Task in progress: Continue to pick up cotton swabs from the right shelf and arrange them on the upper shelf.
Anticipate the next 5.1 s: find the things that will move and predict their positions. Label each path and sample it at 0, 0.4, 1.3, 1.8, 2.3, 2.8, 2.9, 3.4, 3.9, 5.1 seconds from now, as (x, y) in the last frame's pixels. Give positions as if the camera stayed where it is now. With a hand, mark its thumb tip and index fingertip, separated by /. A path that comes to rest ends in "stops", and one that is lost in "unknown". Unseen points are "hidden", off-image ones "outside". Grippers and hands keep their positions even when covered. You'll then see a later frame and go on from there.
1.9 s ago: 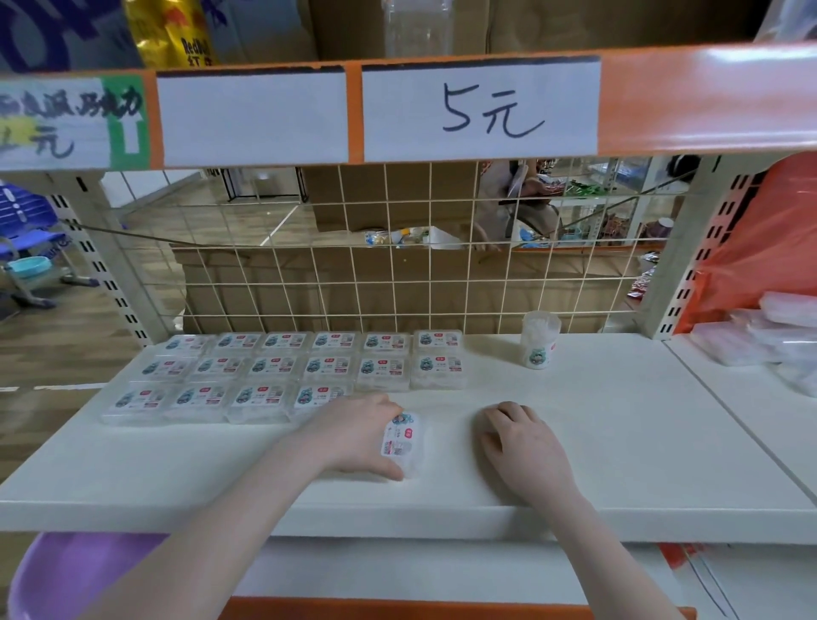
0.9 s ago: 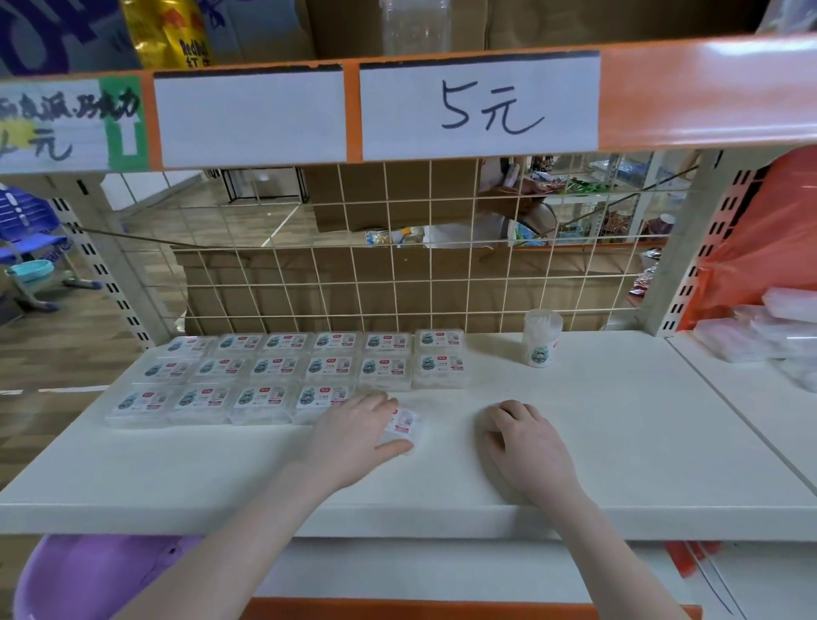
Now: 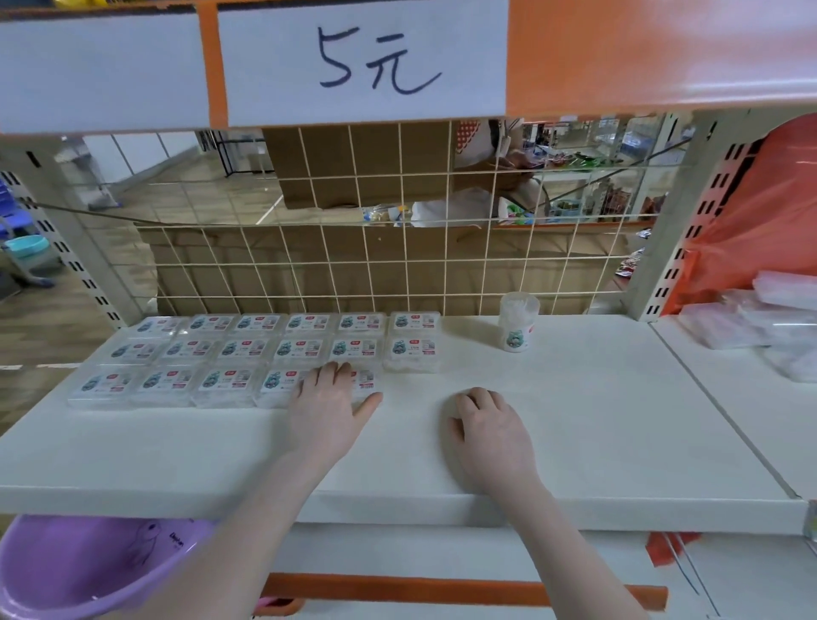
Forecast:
left hand: (376, 392)/(346, 371) (377, 401)/(348, 380) (518, 441)/(500, 386) outside outside outside outside outside outside outside
right hand: (453, 411)/(456, 400) (462, 422)/(463, 412) (687, 509)/(709, 493) outside outside outside outside outside outside outside

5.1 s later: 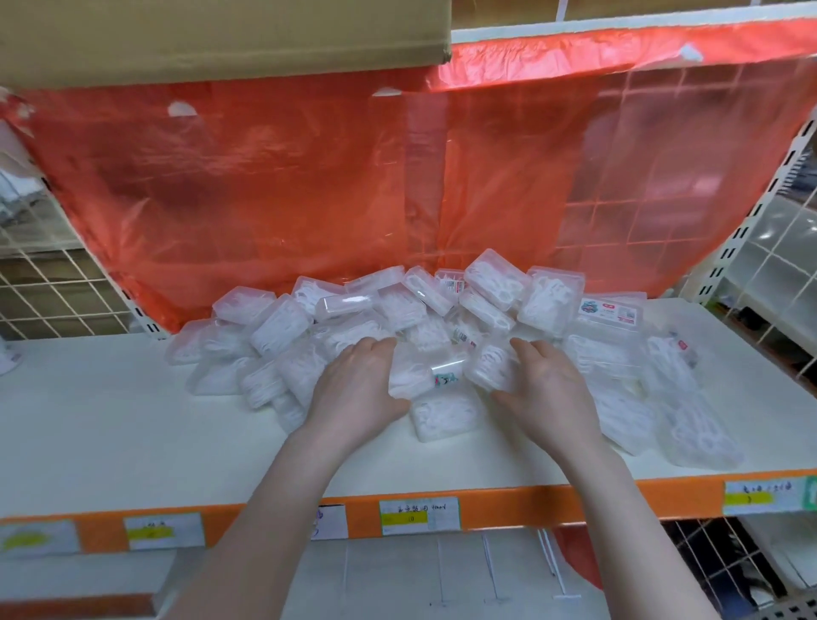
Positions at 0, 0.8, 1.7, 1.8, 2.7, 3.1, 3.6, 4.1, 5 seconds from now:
clear plastic swab box: (403, 372) (133, 477) outside outside outside outside outside outside outside
clear plastic swab box: (498, 366) (255, 450) outside outside outside outside outside outside outside
left hand: (407, 387)/(396, 333) (99, 517)/(104, 436) outside outside outside outside outside outside outside
right hand: (496, 384)/(513, 340) (276, 469)/(282, 417) outside outside outside outside outside outside outside

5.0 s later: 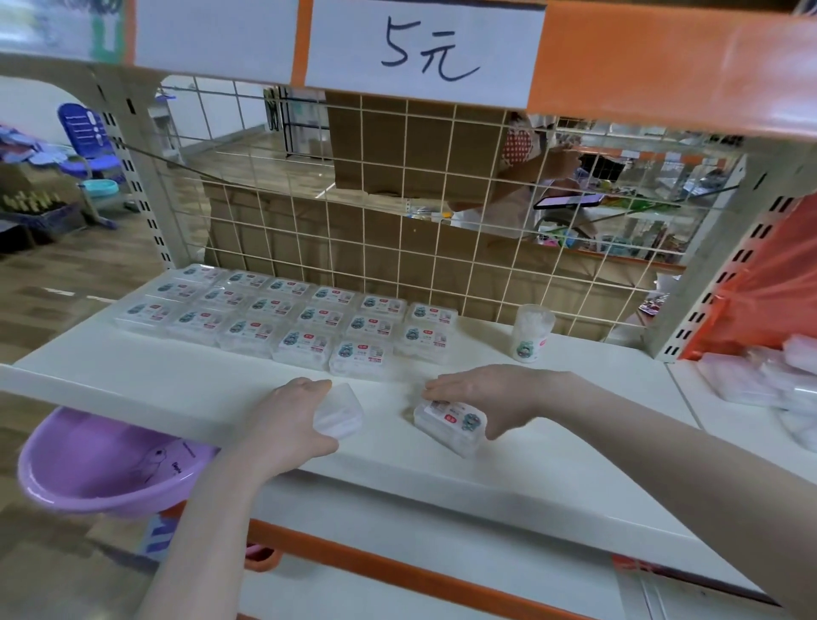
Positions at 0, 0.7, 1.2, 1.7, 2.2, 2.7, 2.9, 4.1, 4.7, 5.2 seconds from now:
clear plastic swab box: (334, 412) (324, 405) (313, 402) (294, 402) (279, 397) (269, 403) (235, 419) (106, 361) (103, 350) (111, 350)
clear plastic swab box: (451, 423) (447, 393) (442, 396) (417, 372) stops
left hand: (335, 433)/(332, 369) (326, 426)/(322, 363) (313, 423)/(309, 372) (294, 424)/(294, 365) (281, 419)/(281, 356) (271, 421)/(262, 356) (236, 439)/(227, 371) (93, 376)/(116, 361) (101, 328)/(124, 323) (101, 366)/(101, 350)
right hand: (488, 426)/(424, 389) (423, 402)/(475, 378) (441, 415)/(447, 369) (407, 382)/(428, 360) (399, 380)/(424, 350) (394, 420)/(410, 389) (354, 418)/(367, 387) (202, 390)/(214, 373) (204, 396)/(207, 378) (205, 397)/(205, 383)

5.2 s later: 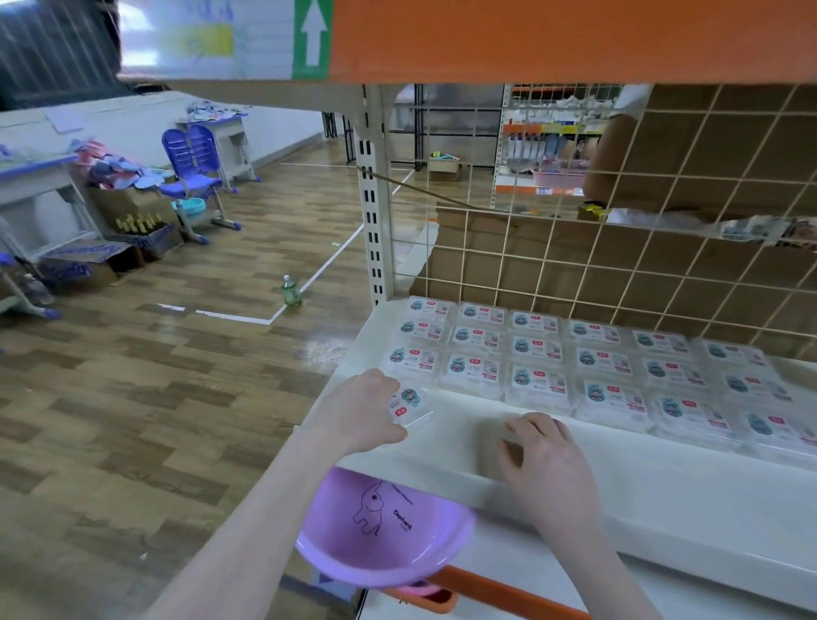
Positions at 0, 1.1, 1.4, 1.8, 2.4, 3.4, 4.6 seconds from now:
clear plastic swab box: (401, 408) (387, 421) (386, 419) (382, 404) (399, 405) (401, 392) hidden
left hand: (400, 427)/(386, 407) (394, 454)/(425, 386) (413, 439)/(407, 398) (429, 399)/(389, 390) (429, 418)/(397, 383) (436, 400)/(391, 367) outside
right hand: (510, 463)/(513, 448) (509, 465)/(512, 452) (510, 468)/(512, 455) (508, 468)/(509, 451) (510, 463)/(513, 449) (546, 480)/(548, 460) unknown

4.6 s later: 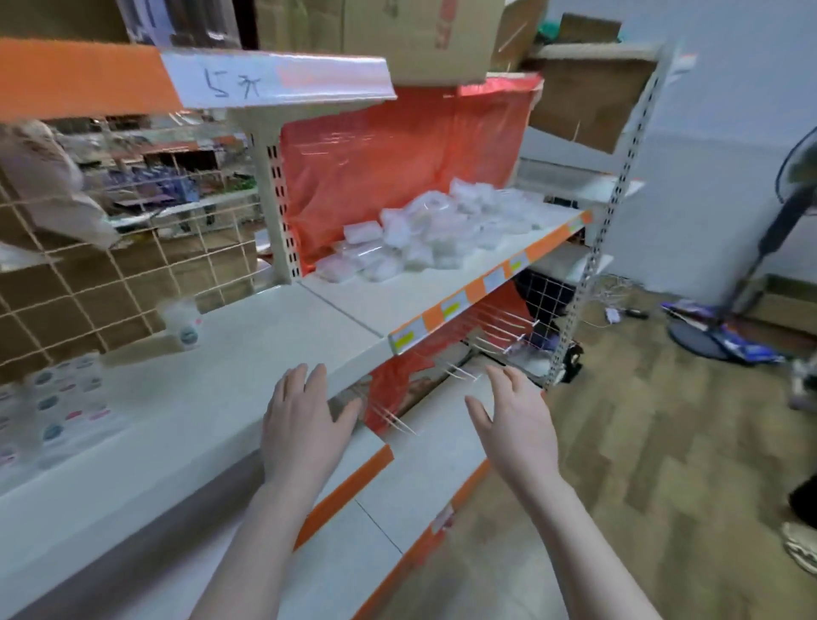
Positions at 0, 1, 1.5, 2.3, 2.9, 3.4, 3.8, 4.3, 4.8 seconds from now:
clear plastic swab box: hidden hidden (460, 232) (461, 233) (458, 236) (460, 237) (445, 251) (379, 354) (243, 512)
clear plastic swab box: hidden (498, 237) (498, 237) (499, 238) (497, 240) (500, 235) (484, 233) (422, 309) (309, 391)
left hand: (354, 391)/(318, 358) (447, 247)/(427, 228) (466, 230)/(441, 215) (466, 238)/(447, 217) (469, 241)/(446, 226) (472, 243)/(444, 227) (457, 259)/(429, 240) (401, 352)/(343, 327) (274, 497)/(184, 475)
right hand: (470, 392)/(488, 367) (513, 259)/(521, 253) (504, 238)/(504, 228) (497, 244)/(491, 232) (496, 246)/(490, 234) (501, 241)/(493, 226) (485, 240)/(474, 222) (425, 316)/(405, 293) (317, 395)/(287, 367)

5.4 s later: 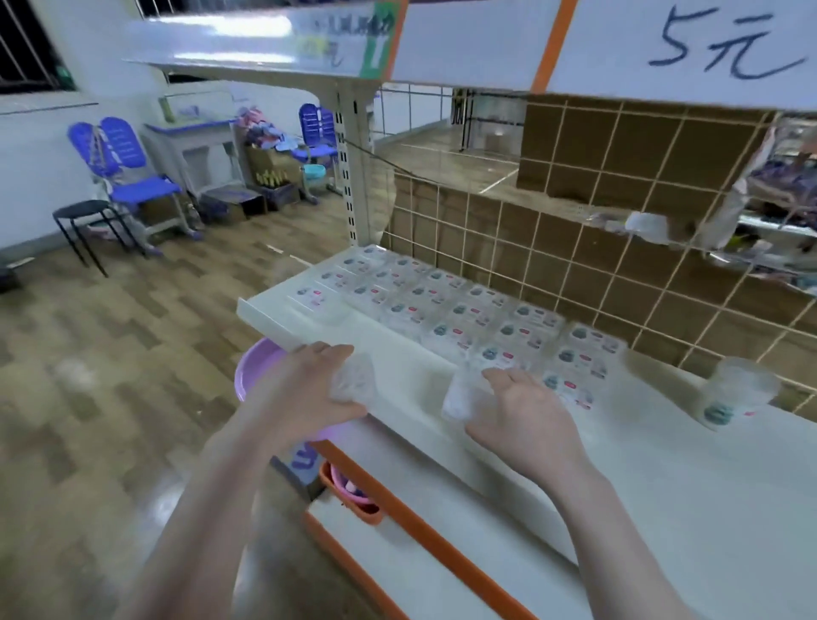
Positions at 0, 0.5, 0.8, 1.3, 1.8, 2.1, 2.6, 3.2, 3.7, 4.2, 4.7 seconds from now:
clear plastic swab box: (351, 381) (307, 319) (276, 290) (275, 284) (279, 280) (291, 283) (289, 285) (276, 283) (286, 287) (332, 317) (390, 376)
clear plastic swab box: (468, 396) (386, 348) (355, 330) (353, 329) (335, 307) (368, 339) (368, 336) (346, 313) stops
left hand: (369, 400)/(356, 331) (315, 338)/(320, 289) (283, 307)/(296, 267) (281, 300)/(298, 263) (283, 295)/(299, 258) (296, 299)/(312, 263) (296, 300)/(310, 263) (282, 298)/(299, 262) (290, 303)/(312, 266) (338, 340)/(357, 290) (395, 400)/(413, 348)
right hand: (472, 401)/(478, 365) (386, 356)/(398, 331) (350, 341)/(371, 323) (343, 337)/(365, 310) (328, 315)/(344, 280) (360, 359)/(381, 318) (364, 351)/(374, 319) (349, 328)/(346, 304) (354, 348)/(361, 320) (440, 389)/(454, 370) (475, 411)/(482, 394)

